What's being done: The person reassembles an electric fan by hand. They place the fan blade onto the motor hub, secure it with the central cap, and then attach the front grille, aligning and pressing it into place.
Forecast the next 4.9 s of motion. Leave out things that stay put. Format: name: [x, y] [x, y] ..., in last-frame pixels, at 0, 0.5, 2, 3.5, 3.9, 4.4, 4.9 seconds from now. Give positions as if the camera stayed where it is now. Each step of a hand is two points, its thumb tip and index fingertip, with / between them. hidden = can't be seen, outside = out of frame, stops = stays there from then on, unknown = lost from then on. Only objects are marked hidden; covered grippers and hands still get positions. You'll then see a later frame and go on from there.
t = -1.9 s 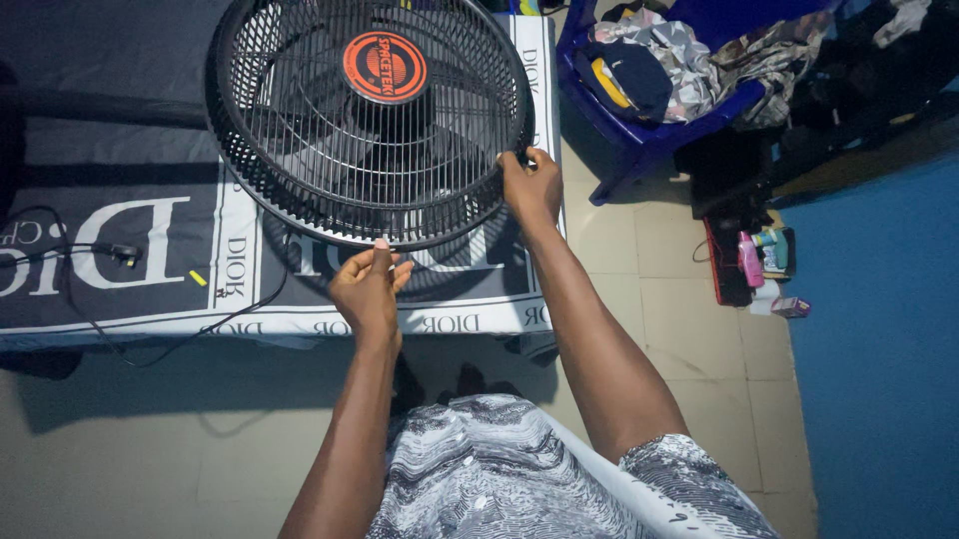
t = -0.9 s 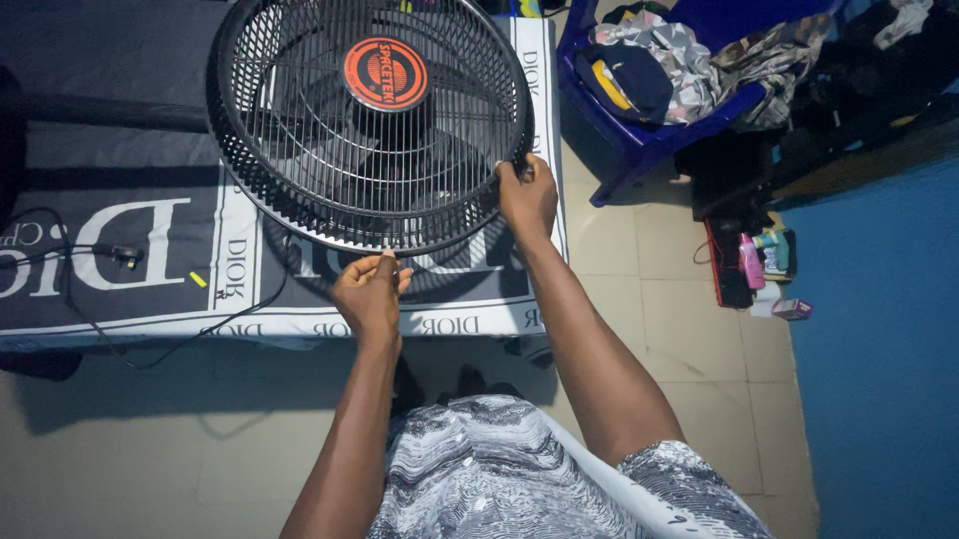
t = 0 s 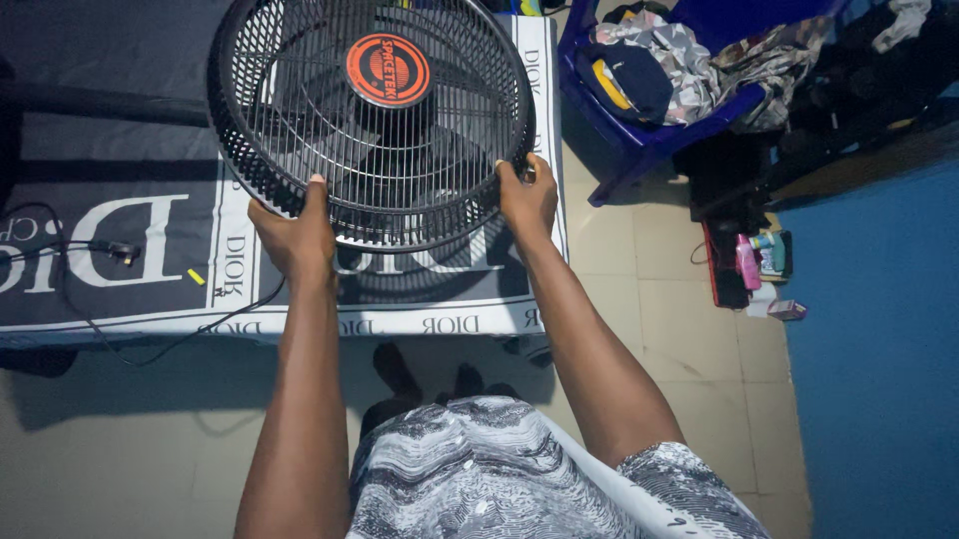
round black fan grille with orange logo: [375, 100] [375, 102] [379, 101] [380, 102] [391, 95] stops
left hand: [320, 181]/[264, 196] [316, 183]/[270, 203] [325, 185]/[276, 208] [290, 149]/[217, 171] [269, 108]/[243, 122] [269, 77]/[236, 108] [257, 77]/[241, 109]
right hand: [502, 163]/[529, 156] [499, 168]/[530, 161] [506, 165]/[520, 171] [461, 187]/[494, 206] [491, 160]/[559, 154] [539, 121]/[554, 126] [545, 116]/[558, 121]

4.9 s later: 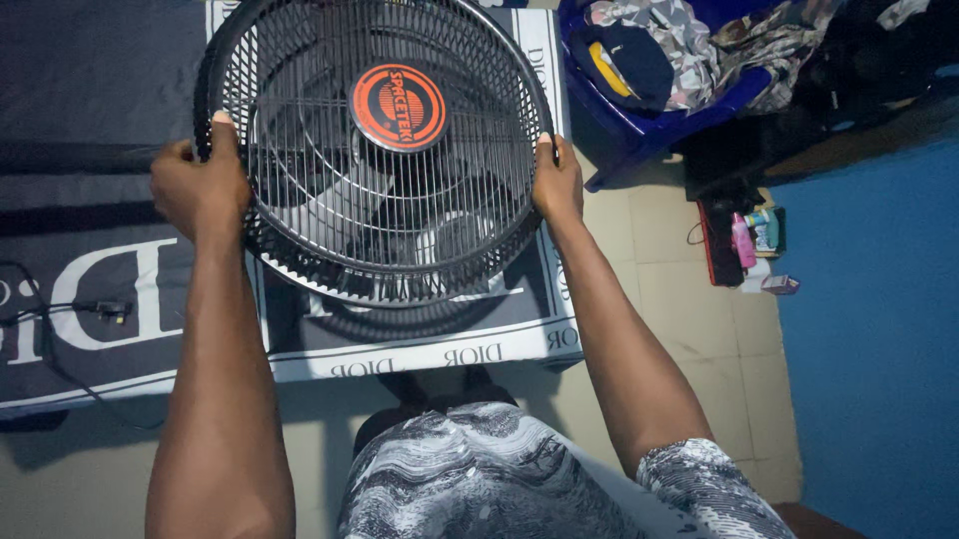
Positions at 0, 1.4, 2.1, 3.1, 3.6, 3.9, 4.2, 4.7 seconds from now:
round black fan grille with orange logo: [381, 130] [386, 129] [386, 141] [374, 153] [367, 160] [370, 153] stops
left hand: [227, 119]/[210, 153] [236, 131]/[209, 153] [304, 230]/[233, 244] [357, 303]/[355, 306] [367, 311]/[351, 308] [375, 300]/[363, 299] [378, 290]/[369, 291] [379, 289]/[367, 288]
right hand: [545, 136]/[556, 137] [547, 137]/[552, 137] [537, 158]/[559, 159] [409, 325]/[400, 260] [392, 323]/[399, 273] [393, 316]/[399, 274] [395, 310]/[401, 265] [394, 305]/[399, 265]

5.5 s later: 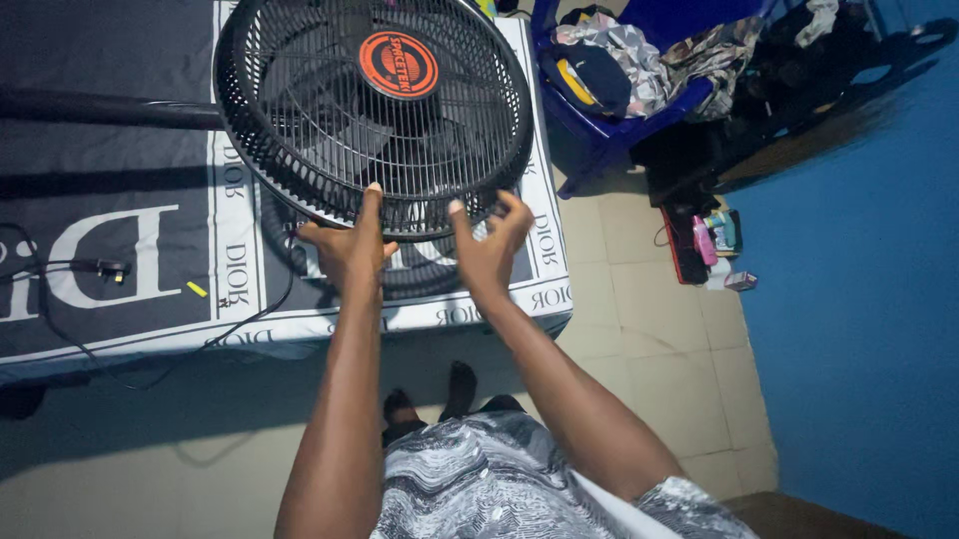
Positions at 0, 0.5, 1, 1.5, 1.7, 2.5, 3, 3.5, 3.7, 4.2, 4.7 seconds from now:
left hand: [375, 187]/[311, 222] [373, 195]/[329, 212] [372, 197]/[328, 214] [398, 243]/[334, 234] [406, 247]/[374, 235] [387, 231]/[378, 244] [357, 186]/[335, 217] [360, 185]/[334, 220] [357, 193]/[337, 223] [359, 194]/[326, 227] [340, 207]/[329, 237]
right hand: [456, 210]/[495, 197] [438, 194]/[429, 212] [435, 195]/[430, 215] [439, 192]/[434, 214] [441, 192]/[431, 208] [437, 190]/[429, 211] [437, 193]/[430, 212] [440, 191]/[431, 208] [443, 192]/[435, 214] [451, 195]/[446, 226] [463, 196]/[460, 218]

